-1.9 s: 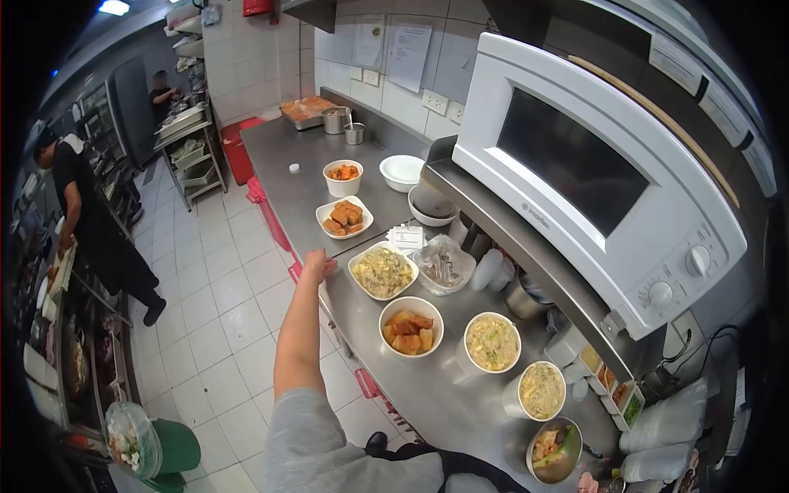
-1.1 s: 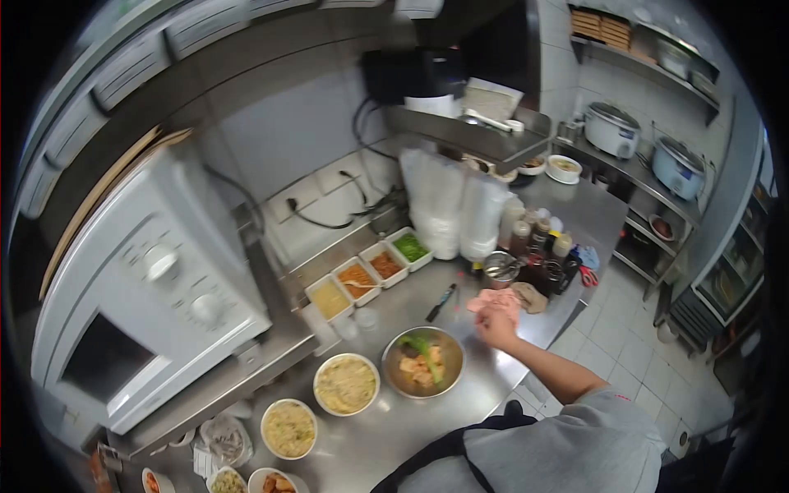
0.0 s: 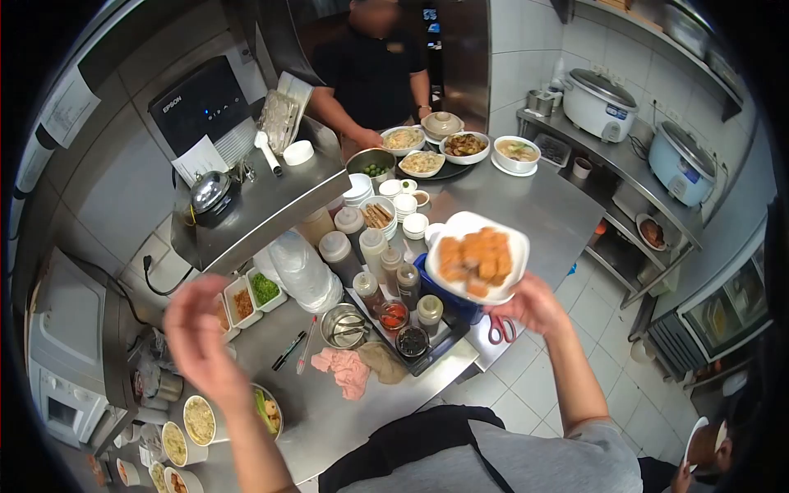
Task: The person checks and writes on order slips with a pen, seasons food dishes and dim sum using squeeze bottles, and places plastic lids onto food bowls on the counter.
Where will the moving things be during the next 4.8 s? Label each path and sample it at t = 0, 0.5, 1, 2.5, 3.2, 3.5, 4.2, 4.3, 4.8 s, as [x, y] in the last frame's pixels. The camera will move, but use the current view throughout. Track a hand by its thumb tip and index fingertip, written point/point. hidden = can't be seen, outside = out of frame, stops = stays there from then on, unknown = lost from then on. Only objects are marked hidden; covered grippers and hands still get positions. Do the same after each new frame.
square white plate of fried rolls: [477, 258] [486, 213] [468, 196] stops
small white sauce dish: [423, 228] [423, 228] [437, 230] hidden hidden [462, 232] stops
squeeze bottle of tan sauce: [316, 224] hidden hidden hidden [503, 155] [530, 187] [506, 193] [506, 195] [507, 200]
left hand: [214, 313]/[200, 278] [163, 214]/[172, 188] [167, 221]/[175, 199] [171, 231]/[176, 219] [182, 226]/[190, 211] [172, 229]/[183, 210] [163, 242]/[172, 220] stops
right hand: [510, 281]/[494, 270] [493, 225]/[488, 226] [446, 230]/[450, 227] [319, 235]/[315, 216] [511, 133]/[525, 122] [520, 187]/[534, 160] [511, 210]/[489, 195] stops

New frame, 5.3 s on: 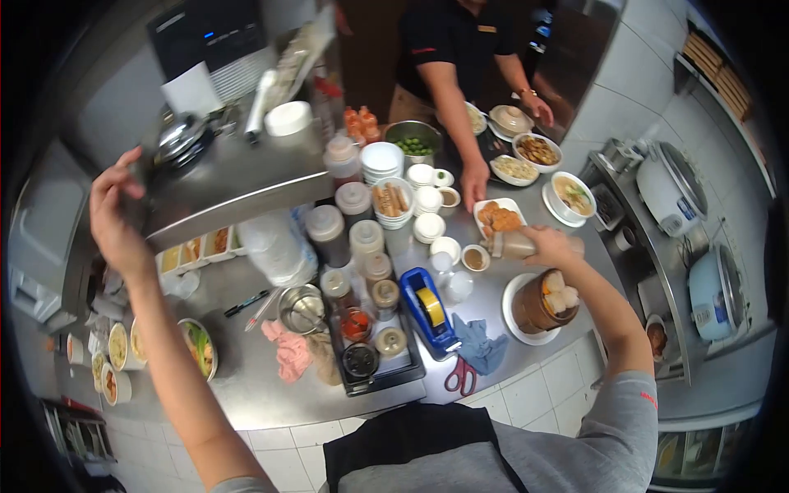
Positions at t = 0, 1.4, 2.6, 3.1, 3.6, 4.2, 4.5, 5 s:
squeeze bottle of tan sauce: [533, 245] [331, 252] stops
squeeze bottle of dark oil: [385, 298] [385, 298] [585, 176] [589, 298] [603, 292] [606, 276] [605, 275] [587, 298]
bamboo steamer of dumplings: [555, 297] [555, 297] [555, 297] [558, 294] [558, 294] [564, 296] [560, 295] [520, 318]
left hand: [111, 190]/[126, 171] [116, 184]/[132, 165] [430, 429]/[424, 436] [542, 292]/[533, 269] [547, 296]/[540, 272] [552, 297]/[548, 276] [545, 296]/[541, 273] [502, 325]/[493, 298]
right hand: [529, 261]/[523, 230] [385, 283]/[389, 272] [636, 204]/[644, 149] [601, 315]/[596, 290] [599, 295]/[593, 282] [603, 278]/[596, 265] [602, 281]/[595, 262] [581, 301]/[575, 294]

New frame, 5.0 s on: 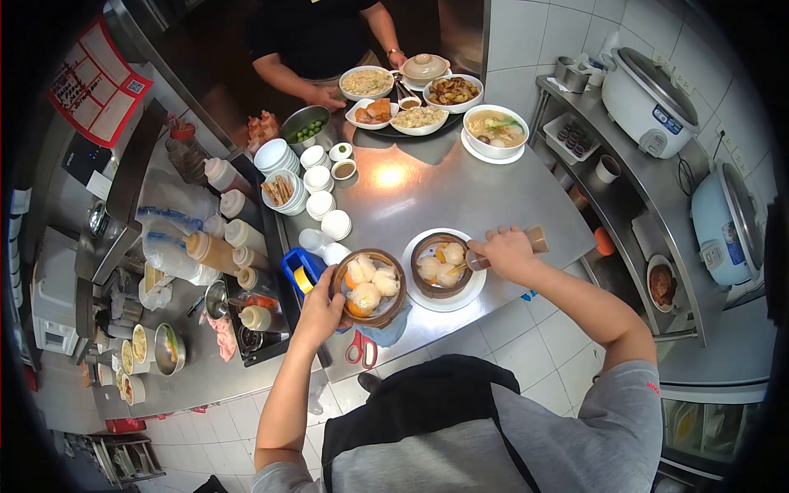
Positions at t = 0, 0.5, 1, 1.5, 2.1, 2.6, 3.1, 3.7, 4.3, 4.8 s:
squeeze bottle of dark oil: [507, 249] [508, 231] [532, 239] [328, 243] [209, 283] [248, 282] stops
bamboo steamer of dumplings: [369, 286] [386, 279] [443, 251] [418, 180] stops
bamboo steamer of dumplings: [441, 265] [441, 265] [441, 265] [441, 265] [441, 265] [441, 265] [441, 265] [428, 222] [414, 201] [414, 201]
round white plate: [443, 276] [443, 276] [443, 276] [443, 276] [443, 276] [443, 276] [443, 276] [431, 226] [415, 208] [415, 208]
left hand: [340, 296]/[337, 268] [357, 287]/[341, 254] [416, 258]/[401, 232] [358, 344]/[358, 314] [219, 399]/[227, 376] [215, 386]/[226, 364] [232, 377]/[242, 351] [252, 386]/[256, 359] [191, 371]/[198, 362] [199, 412]/[199, 419]
right hand: [487, 255]/[478, 247] [488, 239]/[479, 231] [524, 257]/[520, 221] [308, 242]/[297, 194] [199, 301]/[185, 273] [216, 291]/[209, 265] [454, 299]/[459, 297] [446, 246]/[443, 243] [387, 271]/[394, 282] [201, 363]/[210, 357]

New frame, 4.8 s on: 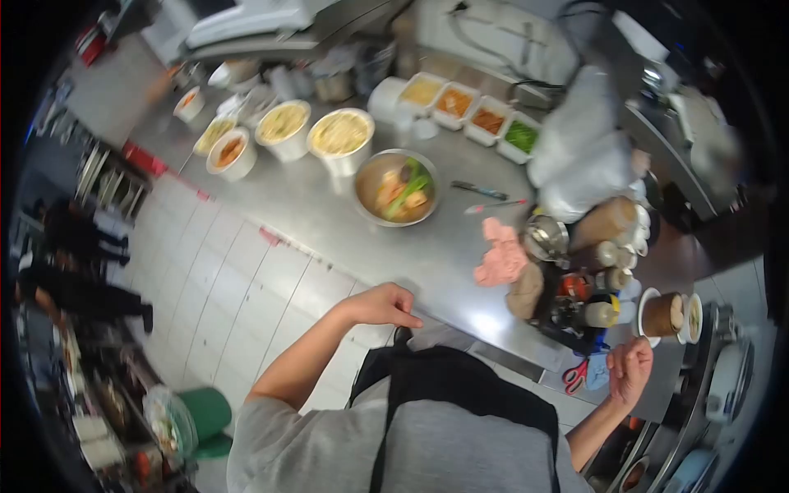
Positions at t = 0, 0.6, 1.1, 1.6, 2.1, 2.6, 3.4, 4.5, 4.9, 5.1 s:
small wooden tongs: hidden hidden hidden hidden [320, 284] hidden hidden [661, 345] stops
left hand: [418, 321]/[401, 324] [366, 398]/[376, 406] [301, 297]/[306, 293] [303, 257]/[301, 247] [293, 277]/[300, 268] [449, 284]/[455, 269] [480, 284]/[483, 283] unknown
right hand: [633, 353]/[632, 351] [467, 346]/[462, 336] [406, 310]/[407, 271] [401, 307]/[404, 267] [358, 302]/[373, 268] [664, 365]/[666, 353] [657, 348]/[652, 346] [616, 332]/[621, 293] [492, 221]/[495, 214] [488, 210]/[485, 203]

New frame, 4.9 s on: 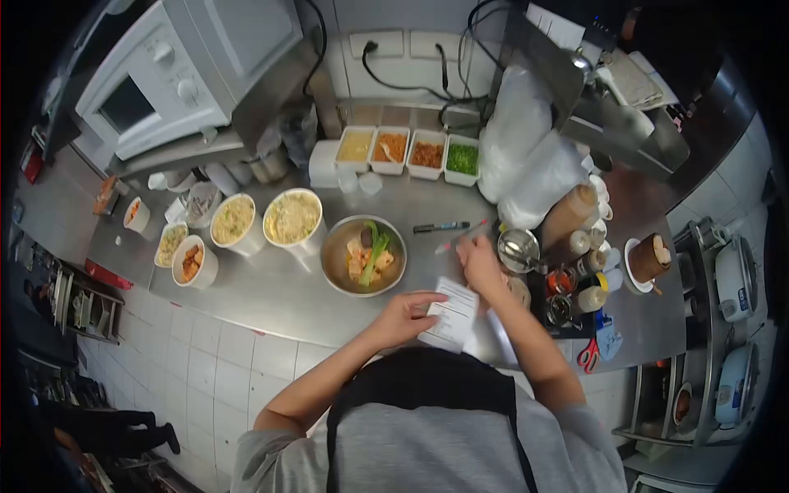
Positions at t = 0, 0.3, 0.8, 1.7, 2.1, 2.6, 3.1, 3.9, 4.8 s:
printed order slip: [450, 314] [435, 302] [435, 293] [435, 293] [436, 293] [436, 293] [436, 293] [443, 300] hidden
red pen: [460, 238] [453, 242] [470, 257] [458, 309] [469, 309] [464, 325] [475, 319] [476, 280] [459, 265]
left hand: [437, 320]/[448, 299] [420, 322]/[428, 298] [431, 322]/[425, 292] unknown
right hand: [462, 254]/[463, 246] [455, 244]/[450, 239] [478, 252]/[479, 250] [458, 305]/[450, 306] [464, 307]/[458, 302] [451, 318]/[447, 315] [463, 314]/[461, 312] [476, 288]/[471, 275] [463, 271]/[462, 255]

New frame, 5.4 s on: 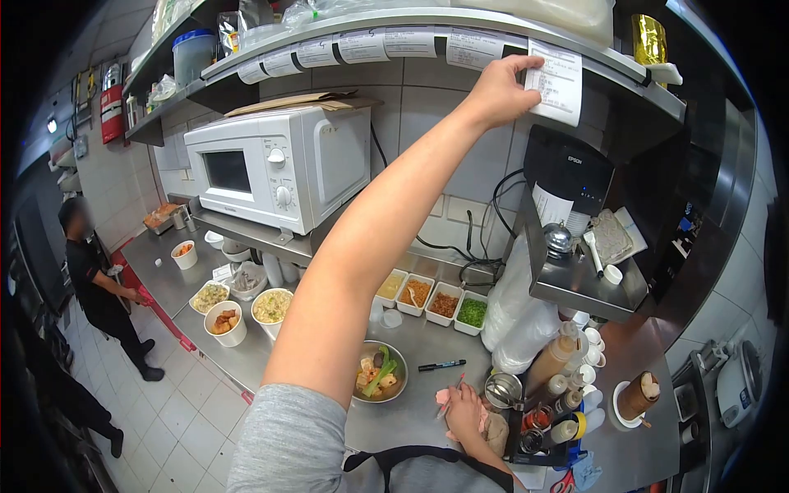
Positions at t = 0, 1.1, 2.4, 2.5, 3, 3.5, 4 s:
red pen: [450, 397] [430, 384] [462, 402] [468, 403] [463, 410] [446, 411] [452, 405]
pink cloth: [451, 402] [451, 402] [462, 415] [465, 416] [598, 426] [587, 453] [581, 456]
left hand: [535, 96]/[540, 68] [324, 433]/[328, 419] [413, 436]/[422, 425] [423, 433]/[432, 417] [450, 419]/[454, 411] [442, 412]/[444, 405] [381, 396]/[386, 390]
right hand: [452, 401]/[452, 388] [436, 381]/[448, 357] [458, 435]/[464, 430] [463, 438]/[469, 433] [622, 440]/[626, 425] [581, 456]/[582, 442] [607, 439]/[605, 433]

